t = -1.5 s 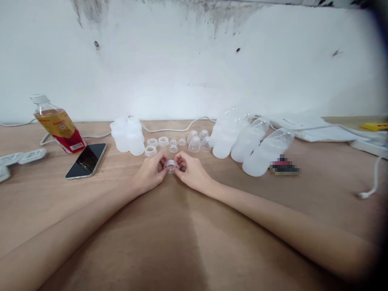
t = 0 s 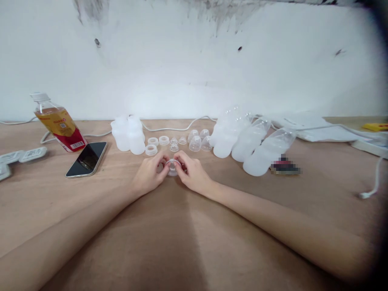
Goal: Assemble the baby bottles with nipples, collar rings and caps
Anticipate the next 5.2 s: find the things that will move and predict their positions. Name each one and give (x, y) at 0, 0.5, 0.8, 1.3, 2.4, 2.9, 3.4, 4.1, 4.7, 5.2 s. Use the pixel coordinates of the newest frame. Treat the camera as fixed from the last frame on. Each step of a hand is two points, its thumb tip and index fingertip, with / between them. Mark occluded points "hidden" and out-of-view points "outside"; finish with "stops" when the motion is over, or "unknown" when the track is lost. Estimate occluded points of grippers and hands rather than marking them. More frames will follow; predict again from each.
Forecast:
collar ring with clear nipple: (172, 167) (172, 165) (171, 161) (173, 160) (181, 150) (184, 153) (185, 159) (186, 157) (185, 155) (188, 163)
frosted baby bottle body: (136, 140) (136, 140) (136, 140) (135, 137) (160, 154) (163, 160) (163, 163) (164, 162) (163, 160) (168, 166)
left hand: (169, 164)/(170, 163) (167, 165)/(170, 162) (169, 167)/(171, 156) (138, 139)/(126, 121) (162, 162)/(157, 150) (163, 167)/(160, 154) (165, 169)/(162, 157) (165, 168)/(162, 157) (165, 168)/(161, 156) (165, 175)/(168, 161)
right hand: (175, 163)/(173, 165) (174, 165)/(172, 160) (171, 165)/(175, 147) (172, 164)/(175, 149) (183, 150)/(184, 143) (185, 160)/(182, 143) (181, 158)/(185, 159) (184, 162)/(177, 150) (182, 164)/(175, 146) (180, 152)/(186, 169)

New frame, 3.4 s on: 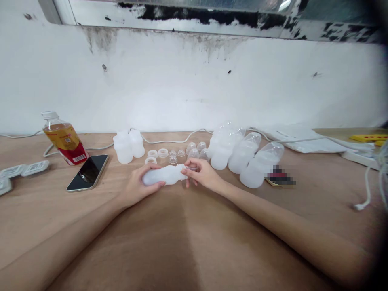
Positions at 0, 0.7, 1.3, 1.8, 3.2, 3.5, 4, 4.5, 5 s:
collar ring with clear nipple: (184, 171) (184, 171) (183, 168) (186, 176) (166, 152) (166, 153) (167, 154) (175, 161) (176, 164)
frosted baby bottle body: (162, 175) (163, 174) (162, 173) (167, 179) (150, 162) (151, 163) (151, 163) (156, 169) (158, 172)
clear dome cap: (204, 154) (204, 154) (204, 154) (204, 154) (190, 163) (180, 162) (182, 160) stops
left hand: (164, 182)/(161, 170) (164, 181)/(161, 170) (164, 181)/(160, 169) (164, 188)/(167, 174) (154, 165)/(147, 160) (154, 166)/(148, 161) (154, 166)/(148, 162) (161, 175)/(154, 165) (161, 178)/(155, 167)
right hand: (180, 171)/(183, 172) (182, 175)/(176, 164) (180, 177)/(174, 160) (179, 166)/(184, 181) (189, 163)/(192, 156) (186, 160)/(184, 163) (189, 158)/(187, 160) (185, 163)/(183, 153) (183, 168)/(179, 154)

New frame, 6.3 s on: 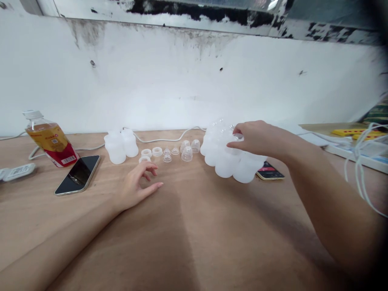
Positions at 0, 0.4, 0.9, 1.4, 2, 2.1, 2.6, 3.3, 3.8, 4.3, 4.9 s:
translucent collar ring: (144, 160) (144, 160) (144, 160) (144, 160) (144, 162) (148, 167) (150, 178) (148, 171) (150, 172) (158, 175) (158, 175)
clear silicone nipple: (167, 157) (167, 157) (167, 157) (167, 157) (166, 156) (167, 157) (173, 176) (172, 175) (173, 165) (167, 170) (162, 171)
left hand: (159, 184)/(159, 170) (161, 186)/(161, 174) (159, 213)/(166, 184) (159, 212)/(165, 184) (148, 176)/(149, 163) (149, 179)/(151, 168) (154, 186)/(157, 168) (151, 177)/(148, 165) (152, 178)/(149, 167) (161, 182)/(156, 172) (161, 183)/(154, 174)
right hand: (229, 144)/(235, 138) (218, 140)/(224, 129) (167, 205)/(162, 182) unknown

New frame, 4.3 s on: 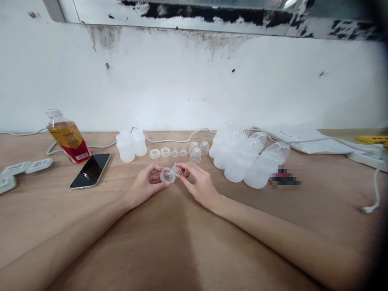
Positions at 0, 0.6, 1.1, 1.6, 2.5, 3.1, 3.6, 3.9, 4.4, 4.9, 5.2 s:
clear silicone nipple: (176, 171) (172, 171) (166, 173) (170, 177) (171, 180) (173, 180) (173, 181) (172, 181) (172, 181) (172, 184) (172, 184)
left hand: (170, 183)/(165, 172) (170, 184)/(164, 174) (169, 182)/(162, 173) (170, 179)/(169, 174) (171, 179)/(167, 176) (171, 178)/(168, 179) (171, 176)/(168, 179) (171, 175)/(169, 180) (171, 175)/(167, 180) (170, 177)/(168, 182) (170, 178)/(167, 184)
right hand: (180, 175)/(175, 166) (179, 180)/(165, 175) (173, 188)/(162, 178) (171, 176)/(171, 174) (174, 179)/(171, 173) (175, 177)/(175, 175) (175, 176)/(177, 175) (174, 175)/(176, 176) (174, 175)/(173, 175) (174, 177)/(173, 178) (174, 177)/(172, 178)

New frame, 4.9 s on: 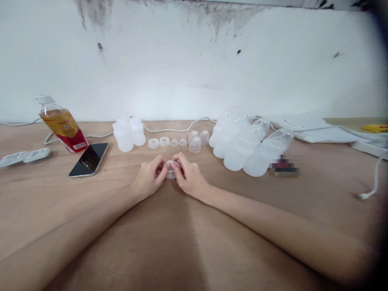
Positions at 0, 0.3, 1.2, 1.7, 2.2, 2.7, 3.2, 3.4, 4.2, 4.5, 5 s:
translucent collar ring: (170, 167) (171, 168) (170, 166) (171, 165) (167, 167) (167, 163) (171, 158) (177, 155) (182, 158) stops
clear silicone nipple: (170, 171) (171, 172) (170, 171) (171, 170) (168, 168) (171, 162) (178, 157) (182, 154) (188, 156) stops
frosted baby bottle body: (124, 137) (124, 137) (124, 137) (124, 137) (124, 137) (124, 137) (129, 140) (160, 159) (161, 165) stops
left hand: (169, 165)/(167, 170) (168, 165)/(165, 171) (168, 167)/(167, 169) (169, 169)/(166, 168) (161, 169)/(163, 169) (132, 139)/(112, 125) (137, 146)/(126, 135) (159, 166)/(155, 151) (161, 168)/(164, 157) stops
right hand: (172, 165)/(172, 166) (172, 165)/(171, 166) (174, 167)/(171, 164) (172, 169)/(171, 162) (166, 172)/(169, 156) (169, 167)/(169, 160) (172, 164)/(176, 155) (177, 158)/(181, 151) (183, 167)/(177, 150) (183, 168)/(175, 155) (182, 170)/(174, 153)

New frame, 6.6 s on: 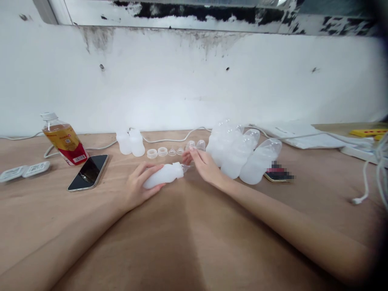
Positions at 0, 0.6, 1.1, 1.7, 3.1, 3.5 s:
translucent collar ring: (178, 170) (164, 155) (165, 156) (170, 162) (196, 142) (206, 140)
clear silicone nipple: (185, 168) (170, 152) (171, 152) (176, 158) (199, 137) (207, 134)
frosted baby bottle body: (161, 176) (150, 166) (150, 167) (153, 171) (189, 153) (203, 153)
clear dome cap: hidden (180, 171) (185, 158) (179, 156) (201, 136) (208, 132)
left hand: (161, 182)/(163, 166) (155, 167)/(152, 158) (154, 168)/(151, 159) (158, 172)/(157, 162) (161, 176)/(161, 162) (161, 176)/(163, 166)
right hand: (186, 152)/(183, 159) (180, 168)/(177, 164) (191, 153)/(190, 158) (186, 155)/(185, 151) (193, 143)/(192, 134) (203, 135)/(204, 128)

